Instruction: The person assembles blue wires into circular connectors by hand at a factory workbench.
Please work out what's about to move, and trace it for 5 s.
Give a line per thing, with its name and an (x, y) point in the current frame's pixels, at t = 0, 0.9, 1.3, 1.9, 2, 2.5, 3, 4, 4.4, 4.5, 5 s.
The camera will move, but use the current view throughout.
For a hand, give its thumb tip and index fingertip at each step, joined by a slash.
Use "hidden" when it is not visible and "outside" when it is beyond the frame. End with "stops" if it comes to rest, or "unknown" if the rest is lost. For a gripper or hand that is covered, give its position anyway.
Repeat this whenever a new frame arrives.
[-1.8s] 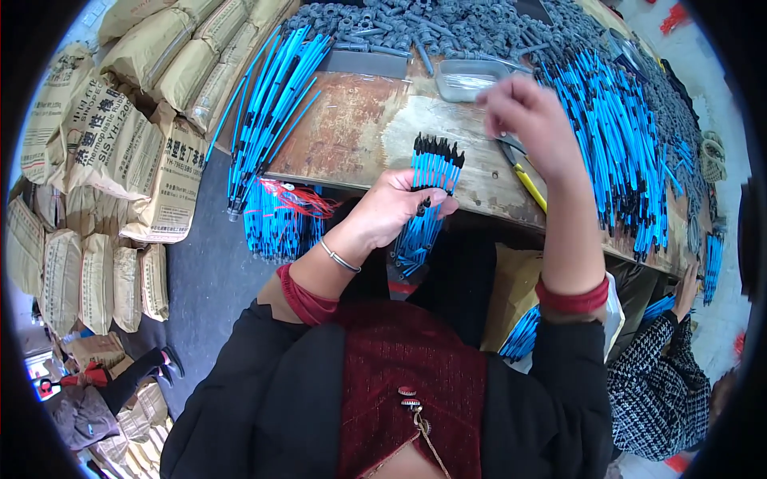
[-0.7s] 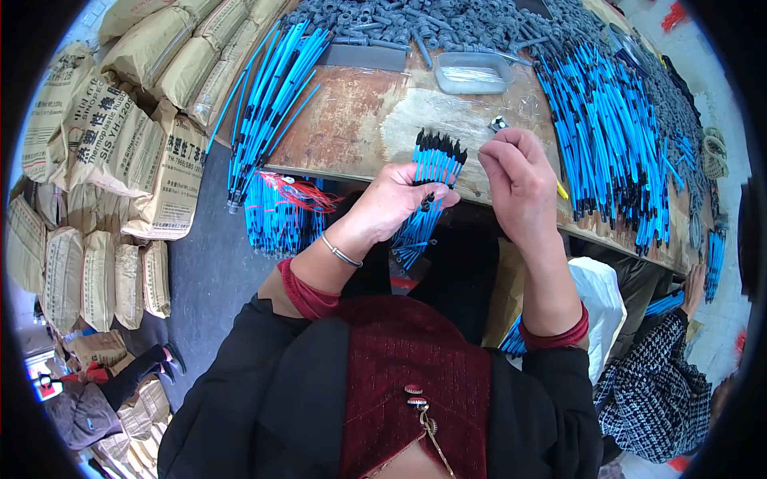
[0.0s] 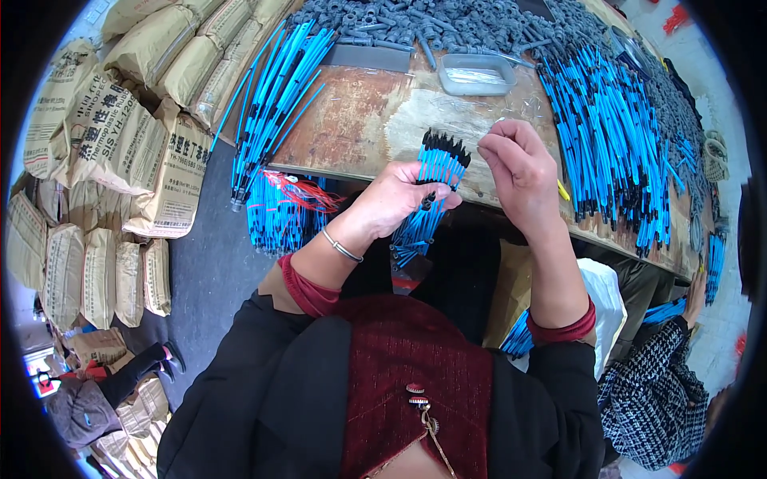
bundle of blue ribs with black tips: (431, 194) (430, 195) (431, 197) (431, 198) (430, 199) (431, 199) (431, 216) (433, 198) (430, 205) stops
thin metal wire: (482, 147) (472, 148) (472, 150) (475, 153) (475, 153) (459, 181) (445, 204) (434, 190) (429, 185) (434, 183) (442, 184)
left hand: (447, 187)/(456, 180) (446, 189)/(455, 180) (445, 189)/(454, 181) (441, 181)/(454, 183) (440, 182)/(454, 183) (446, 199)/(455, 188) (443, 220)/(456, 212) (448, 201)/(463, 187) (446, 210)/(457, 202) stops
right hand: (486, 151)/(487, 142) (476, 151)/(478, 144) (477, 151)/(480, 146) (475, 149)/(479, 143) (475, 150)/(479, 144) (473, 154)/(473, 142) (499, 69)/(499, 59) (502, 206)/(490, 219) (466, 309)/(468, 309) (527, 249)/(529, 249) (522, 204)/(522, 189)

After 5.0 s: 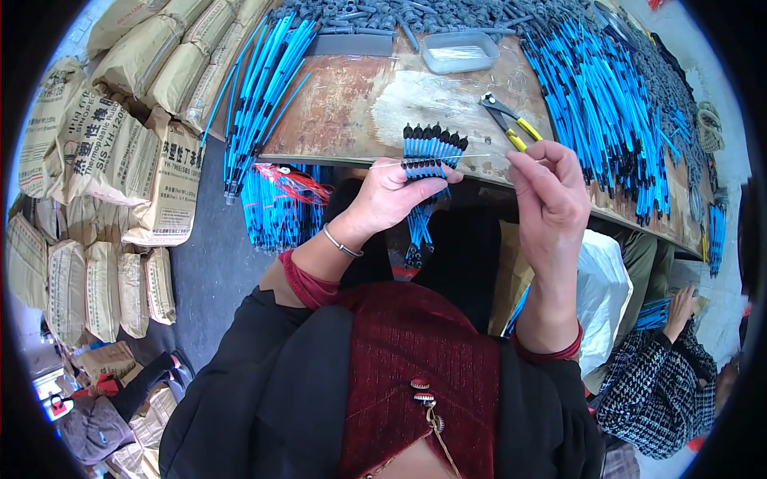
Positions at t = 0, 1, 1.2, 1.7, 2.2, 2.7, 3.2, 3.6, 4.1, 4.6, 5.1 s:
right hand: (513, 170)/(511, 154) (495, 162)/(495, 150) (499, 165)/(498, 154) (512, 174)/(515, 164) (489, 162)/(488, 151) (516, 173)/(520, 166) (511, 171)/(515, 163) (504, 164)/(507, 154) (495, 157)/(497, 143) (490, 155)/(493, 143) (485, 152)/(484, 134)

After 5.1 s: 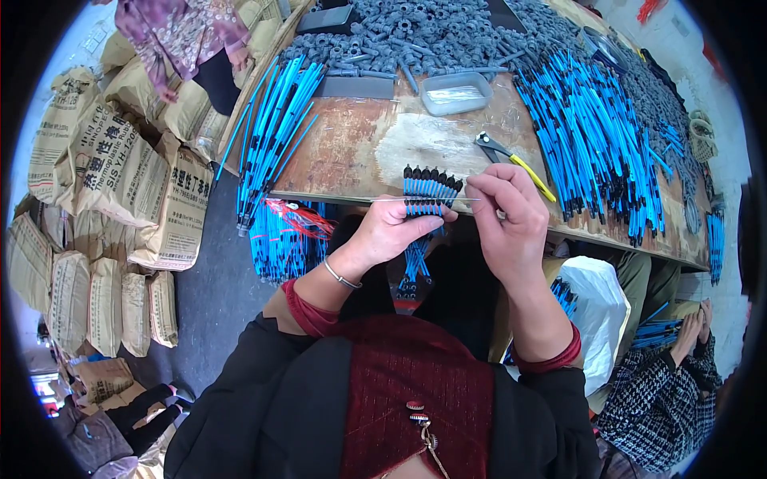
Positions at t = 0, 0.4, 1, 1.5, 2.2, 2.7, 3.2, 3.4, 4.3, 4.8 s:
bundle of blue ribs with black tips: (423, 219) (417, 221) (413, 224) (418, 223) (423, 223) (423, 166) (406, 269) (412, 247) (424, 247) (428, 254)
thin metal wire: (425, 199) (417, 200) (414, 204) (417, 203) (422, 205) (409, 261) (392, 329) (403, 306) (415, 317) (416, 325)
thin metal wire: (466, 180) hidden hidden hidden hidden hidden (410, 291) (429, 254) (442, 272) (442, 281)
left hand: (436, 221)/(448, 210) (431, 222)/(441, 215) (429, 225)/(442, 218) (435, 225)/(446, 216) (438, 227)/(451, 218) (439, 158)/(449, 150) (408, 272)/(430, 254) (411, 273)/(434, 259) (422, 277)/(439, 266) (422, 281)/(436, 270)
right hand: (476, 191)/(475, 174) (467, 193)/(455, 174) (453, 199)/(444, 173) (455, 193)/(446, 170) (481, 187)/(486, 183) (539, 170)/(555, 134) (512, 103)/(514, 95) (470, 77)/(470, 71) (493, 187)/(485, 175) unknown

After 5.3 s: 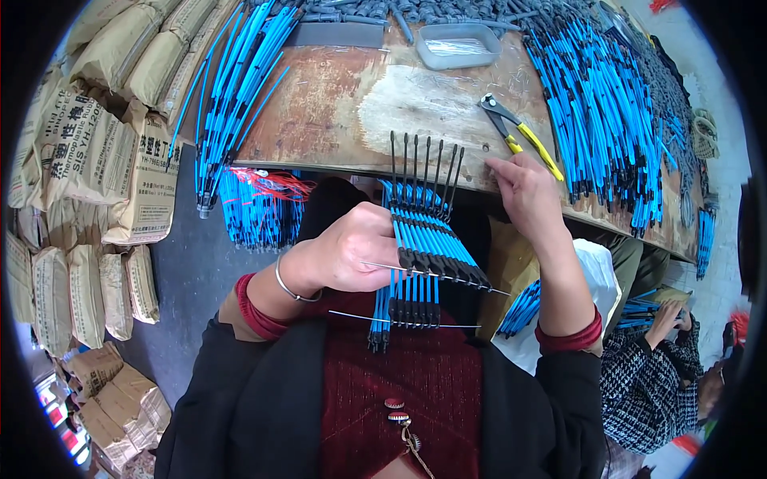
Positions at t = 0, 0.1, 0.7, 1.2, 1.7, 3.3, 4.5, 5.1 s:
bundle of blue ribs with black tips: (419, 239) (420, 239) (418, 236) (409, 226) (405, 218) (409, 217) (410, 295) (415, 279)
thin metal wire: (405, 323) (406, 323) (401, 311) (391, 287) (388, 274) (393, 267) (382, 385) (414, 264)
thin metal wire: (436, 274) (438, 273) (434, 269) (423, 242) (415, 228) (426, 224) hidden (435, 237)
thin metal wire: hidden hidden (468, 145) (451, 127) (432, 112) (435, 126) hidden hidden
left hand: (409, 275)/(423, 258) (411, 274)/(427, 259) (410, 276)/(430, 254) (411, 257)/(427, 252) (405, 252)/(424, 241) (411, 249)/(427, 238) (397, 325)/(416, 323) (422, 295)/(430, 290)
right hand: (500, 173)/(492, 160) (498, 172)/(489, 159) (486, 153)/(476, 143) (468, 135)/(460, 128) (452, 125)/(439, 113) (467, 129)/(447, 123) (440, 193)/(409, 181) (421, 278)/(402, 255)

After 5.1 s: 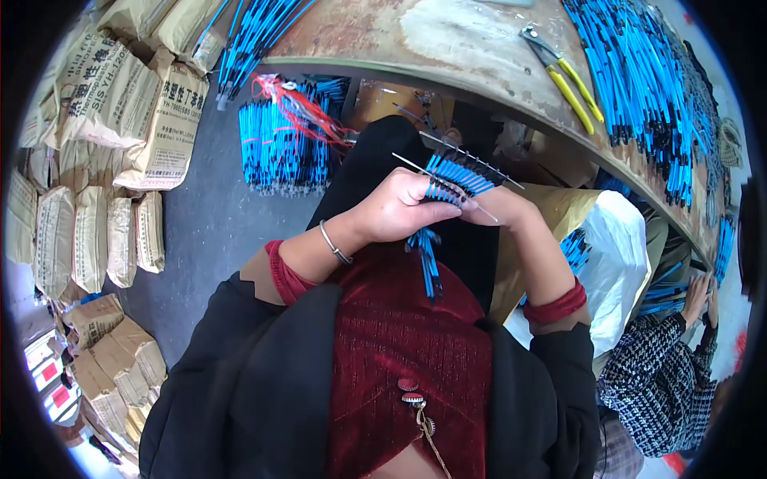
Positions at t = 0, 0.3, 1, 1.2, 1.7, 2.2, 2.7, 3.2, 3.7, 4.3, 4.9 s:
bundle of blue ribs with black tips: (446, 204) (460, 175) (451, 171) (443, 173) (444, 161) (438, 160) (442, 161) (435, 148) (437, 163) (441, 154) (434, 149)
thin metal wire: (446, 186) (470, 130) (473, 133) (455, 139) (449, 129) (451, 115) (459, 110) (454, 103) (458, 115) (452, 107) (447, 107)
thin metal wire: (472, 158) (478, 128) (470, 137) (452, 136) (445, 124) (460, 124) (469, 124) hidden hidden (465, 123) (466, 129)
gray circular plastic connector: hidden hidden hidden hidden hidden (415, 54) (418, 71) (418, 64) (429, 89) (432, 81) (424, 86)
left hand: (455, 214)/(465, 209) (471, 180)/(481, 172) (386, 52)/(393, 38) outside outside (394, 47)/(415, 21) (405, 65)/(422, 43) (406, 59)/(420, 44) (415, 86)/(433, 72) (431, 109)/(435, 60) (417, 108)/(425, 70)
right hand: (450, 211)/(432, 181) (441, 181)/(459, 140) (432, 153)/(459, 142) (423, 158)/(450, 143) (423, 144)/(445, 132) (422, 144)/(442, 130) (429, 143)/(446, 129) (422, 135)/(440, 118) (427, 144)/(442, 129) (425, 140)/(447, 125) (422, 135)/(437, 125)

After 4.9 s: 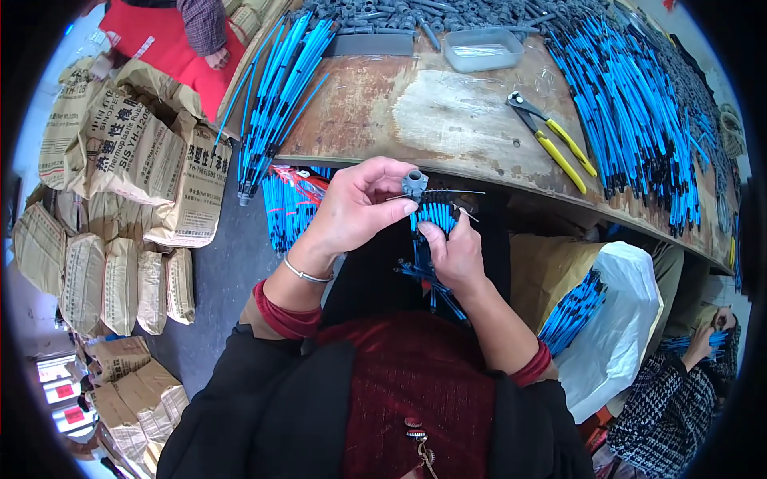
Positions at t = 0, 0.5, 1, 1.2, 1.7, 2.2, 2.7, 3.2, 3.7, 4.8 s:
bundle of blue ribs with black tips: (434, 234) (425, 238) (421, 238) (421, 245) (421, 251) (430, 249) (424, 245) (409, 254) (408, 258) (389, 253)
thin metal wire: (443, 192) (435, 180) (429, 172) (431, 184) (428, 189) (455, 189) (445, 179) (423, 188) (418, 199) (380, 179)
thin metal wire: (463, 211) (458, 197) hidden hidden hidden (467, 204) (454, 198) (434, 197) (429, 213) (395, 189)
gray circular plastic connector: (415, 184) (404, 181) (399, 181) (399, 193) (405, 209) (430, 192) (420, 176) (391, 194) (383, 202) (355, 195)
left hand: (410, 207)/(414, 169) (402, 202)/(404, 165) (391, 201)/(397, 169) (391, 210)/(395, 175) (393, 229)/(407, 196) (420, 196)/(424, 171) (422, 192)/(410, 179) (395, 212)/(385, 198) (386, 217)/(375, 198) (358, 216)/(350, 195)
right hand: (422, 222)/(436, 210) (421, 213)/(431, 202) (412, 216)/(430, 204) (415, 224)/(418, 207) (413, 234)/(410, 227) (429, 224)/(414, 225) (422, 210)/(422, 201) (413, 226)/(422, 219) (406, 235)/(421, 232) (378, 223)/(394, 223)

